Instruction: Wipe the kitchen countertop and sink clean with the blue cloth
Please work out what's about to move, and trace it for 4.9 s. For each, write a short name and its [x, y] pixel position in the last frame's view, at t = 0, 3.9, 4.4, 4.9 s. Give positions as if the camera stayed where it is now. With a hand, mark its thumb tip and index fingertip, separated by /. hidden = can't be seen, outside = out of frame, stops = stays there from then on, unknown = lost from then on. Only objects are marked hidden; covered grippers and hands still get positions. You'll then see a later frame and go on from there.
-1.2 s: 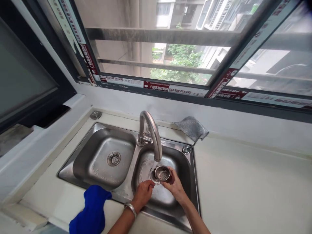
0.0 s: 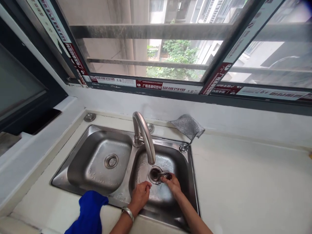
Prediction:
blue cloth: [89, 213] hidden hidden outside
metal sink strainer basket: [165, 176] [157, 174] [157, 174] hidden
round metal drain cover: [150, 128] [147, 125] [150, 131] [160, 169]
left hand: [147, 187]/[152, 187] [154, 131]/[153, 125] [156, 134]/[154, 131] [162, 173]/[163, 168]

